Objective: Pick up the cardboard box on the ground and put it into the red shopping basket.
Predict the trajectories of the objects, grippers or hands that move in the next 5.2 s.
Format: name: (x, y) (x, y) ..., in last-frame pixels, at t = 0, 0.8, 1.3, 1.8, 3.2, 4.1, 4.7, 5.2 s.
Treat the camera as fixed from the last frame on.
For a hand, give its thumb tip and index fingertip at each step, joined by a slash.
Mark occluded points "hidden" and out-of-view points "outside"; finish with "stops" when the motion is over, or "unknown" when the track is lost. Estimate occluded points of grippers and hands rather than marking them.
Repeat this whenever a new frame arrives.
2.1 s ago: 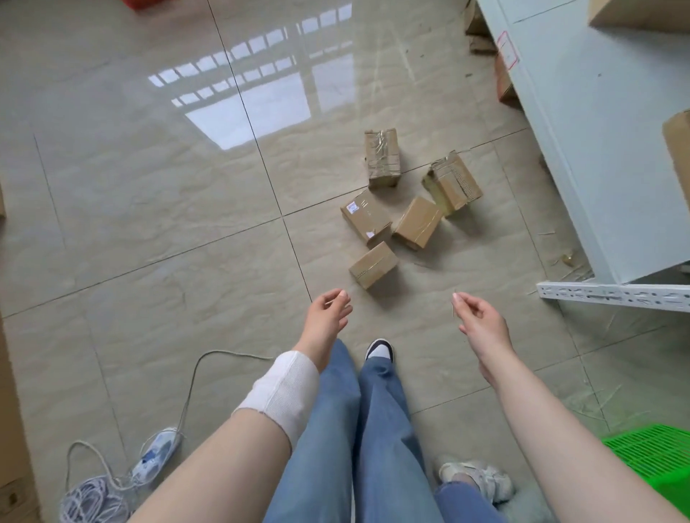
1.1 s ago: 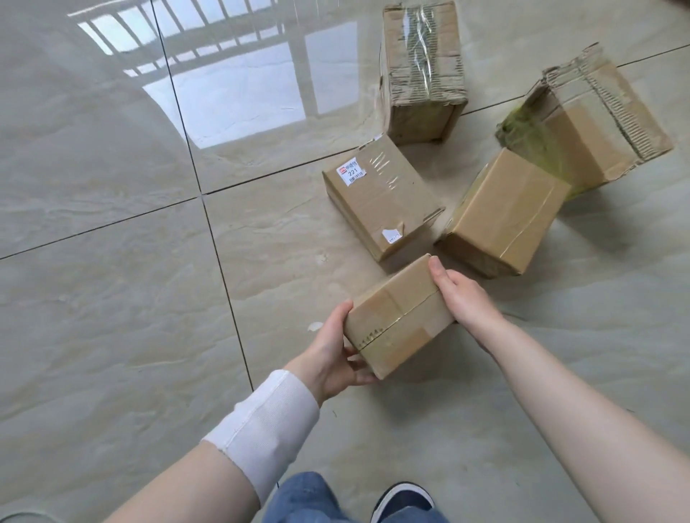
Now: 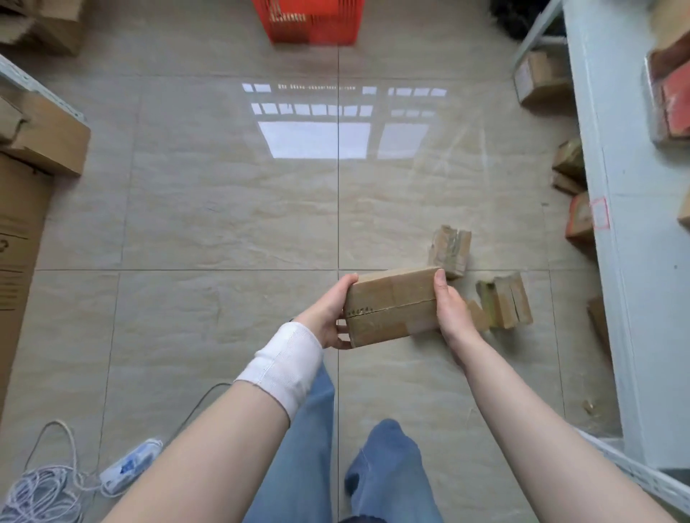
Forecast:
small cardboard box with taped seam: (391, 306) outside outside outside outside outside stops
left hand: (361, 278)/(365, 298) outside outside outside outside outside outside outside
right hand: (437, 267)/(417, 288) outside/(319, 7) outside outside outside outside outside outside

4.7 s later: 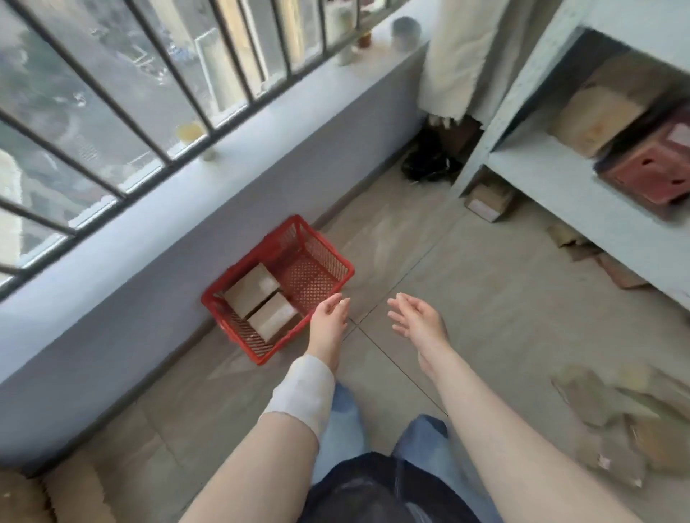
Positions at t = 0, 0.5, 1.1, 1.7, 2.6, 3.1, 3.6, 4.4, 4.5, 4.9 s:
cardboard box with white stickers: (615, 455) (615, 455) (615, 455) (615, 455) (615, 455) (614, 461) (618, 462) outside outside (593, 458)
left hand: (347, 303)/(342, 295) (627, 404)/(609, 389) outside outside outside (608, 446)/(585, 430) (605, 449)/(602, 440) outside outside (556, 463)/(531, 438)
right hand: (398, 296)/(394, 294) outside/(679, 441) outside outside outside (635, 465)/(629, 460) (639, 465)/(629, 457) outside outside (625, 445)/(598, 412)

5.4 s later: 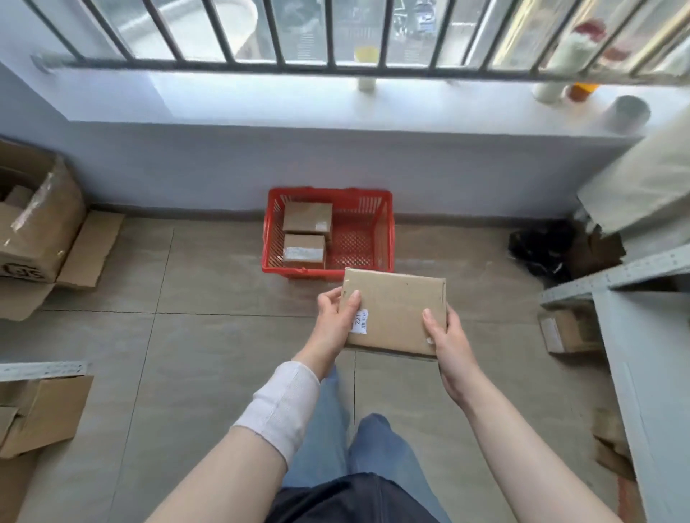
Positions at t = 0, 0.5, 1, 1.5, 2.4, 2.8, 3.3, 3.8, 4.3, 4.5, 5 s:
cardboard box with white stickers: (394, 313) (363, 203) (361, 223) (356, 233) (356, 233) (356, 233) (356, 233) (356, 233) (356, 233) (356, 233) hidden
left hand: (359, 293)/(346, 290) (348, 192)/(335, 189) (351, 222)/(343, 223) (347, 233)/(340, 238) (352, 222)/(352, 231) (352, 180)/(352, 189) (400, 231)/(399, 238) (521, 476)/(512, 462) outside outside outside
right hand: (421, 310)/(432, 296) (380, 203)/(393, 205) (371, 222)/(380, 220) (365, 232)/(372, 231) (368, 214)/(378, 222) (393, 180)/(397, 186) (432, 246)/(432, 250) outside outside outside outside

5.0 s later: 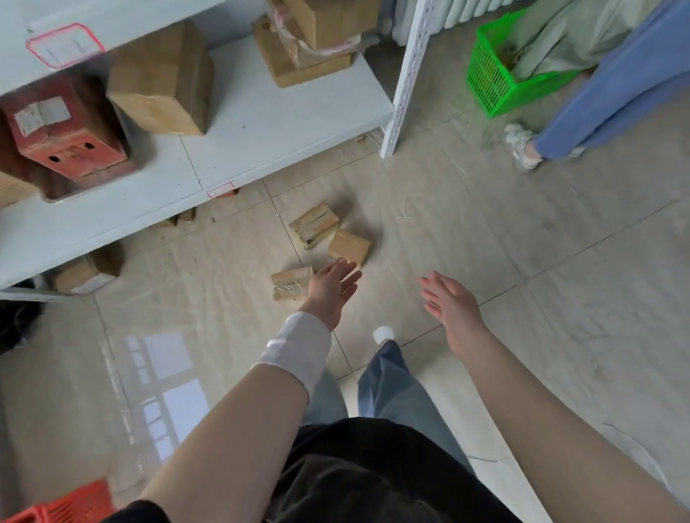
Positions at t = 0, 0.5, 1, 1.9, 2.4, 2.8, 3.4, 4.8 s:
smooth brown box with clear tape: (349, 247) (349, 247) (349, 247) (349, 247) (349, 247) (349, 247) (348, 248) (226, 433)
left hand: (345, 262)/(348, 261) (340, 218)/(339, 220) (336, 211)/(332, 217) (360, 251)/(356, 257) (383, 244)/(380, 250) (359, 259)/(354, 266) (343, 259)/(336, 261) (218, 482)/(228, 458)
right hand: (428, 274)/(424, 273) (426, 212)/(423, 218) (414, 187)/(413, 194) (378, 170)/(376, 173) (385, 177)/(381, 177) (371, 223)/(369, 221) (351, 239)/(346, 240) (210, 417)/(209, 409)

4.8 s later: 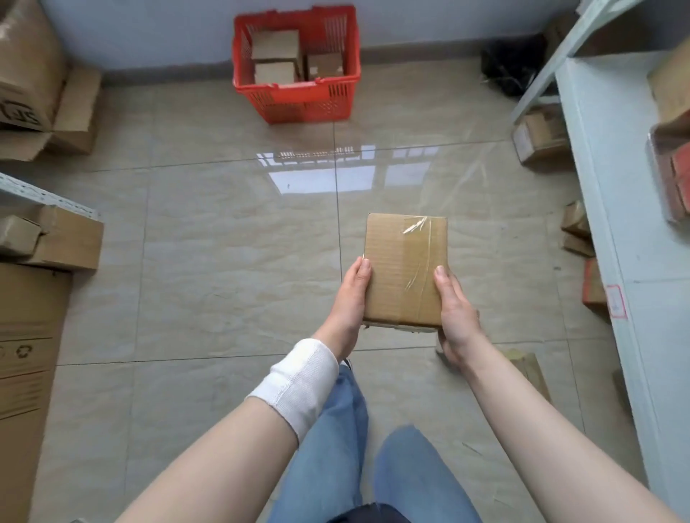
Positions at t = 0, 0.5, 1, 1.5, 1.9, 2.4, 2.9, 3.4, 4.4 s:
smooth brown box with clear tape: (404, 271) (339, 90) outside outside (318, 2) (325, 32) (326, 49) stops
left hand: (373, 259)/(371, 257) (304, 73)/(312, 98) outside outside outside (311, 26)/(304, 38) (314, 43)/(310, 67) (311, 45)/(315, 71) outside
right hand: (434, 267)/(430, 258) (362, 73)/(362, 86) outside outside outside/(329, 1) (334, 35)/(342, 43) (333, 48)/(342, 48) (333, 43)/(347, 48) outside

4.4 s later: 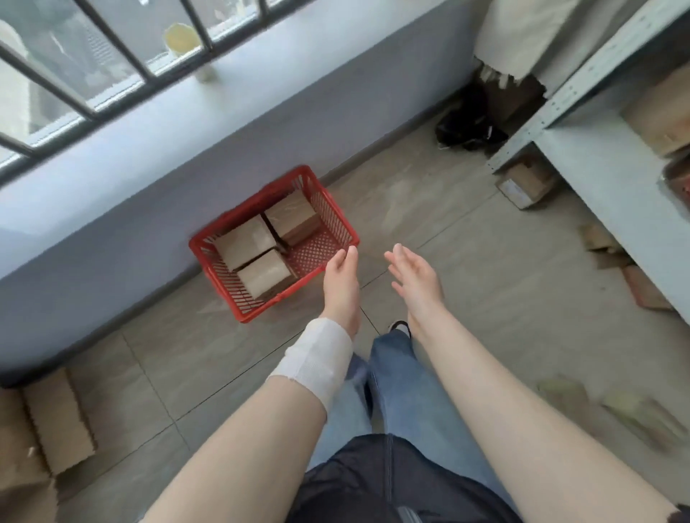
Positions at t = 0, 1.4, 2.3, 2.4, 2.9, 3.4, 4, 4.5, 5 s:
worn box with exposed corrugation: (566, 401) (566, 401) (566, 401) (566, 401) (569, 405) (672, 462) (675, 455) (496, 352) (363, 258)
left hand: (353, 249)/(344, 249) outside (622, 418)/(598, 393) (598, 406)/(576, 380) (569, 392)/(569, 390) (671, 441)/(666, 434) (663, 445)/(638, 426) (469, 352)/(463, 343) (331, 260)/(325, 257)
right hand: (393, 245)/(396, 248) outside (646, 465)/(643, 467) (612, 443)/(611, 446) (577, 419)/(574, 415) outside/(683, 476) outside (531, 357)/(518, 343) (383, 247)/(379, 239)

